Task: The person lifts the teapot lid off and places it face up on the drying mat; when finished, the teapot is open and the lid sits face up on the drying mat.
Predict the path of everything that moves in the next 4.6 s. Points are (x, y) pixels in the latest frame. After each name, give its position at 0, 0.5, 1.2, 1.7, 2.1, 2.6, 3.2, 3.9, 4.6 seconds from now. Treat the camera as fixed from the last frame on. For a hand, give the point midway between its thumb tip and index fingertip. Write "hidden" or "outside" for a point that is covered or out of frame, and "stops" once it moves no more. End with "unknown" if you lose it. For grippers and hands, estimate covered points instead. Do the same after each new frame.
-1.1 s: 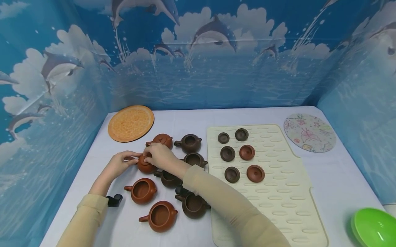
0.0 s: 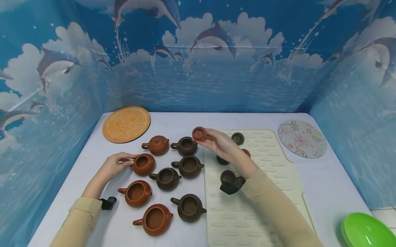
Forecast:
small reddish-brown clay teapot lid: (199, 134) (254, 132) (256, 139) stops
left hand: (142, 159) (142, 160) (142, 159) (141, 159) (141, 156) (147, 137) (156, 140) stops
right hand: (208, 130) (264, 128) (266, 134) (267, 135) (265, 129) (216, 118) (167, 133) (162, 140) (163, 141)

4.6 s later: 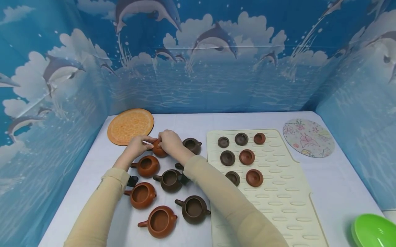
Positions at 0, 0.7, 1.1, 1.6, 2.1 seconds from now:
small reddish-brown clay teapot lid: (160, 144) (159, 142) (174, 131) (240, 135) (269, 153)
right hand: (166, 143) (166, 141) (183, 130) (246, 132) (277, 149)

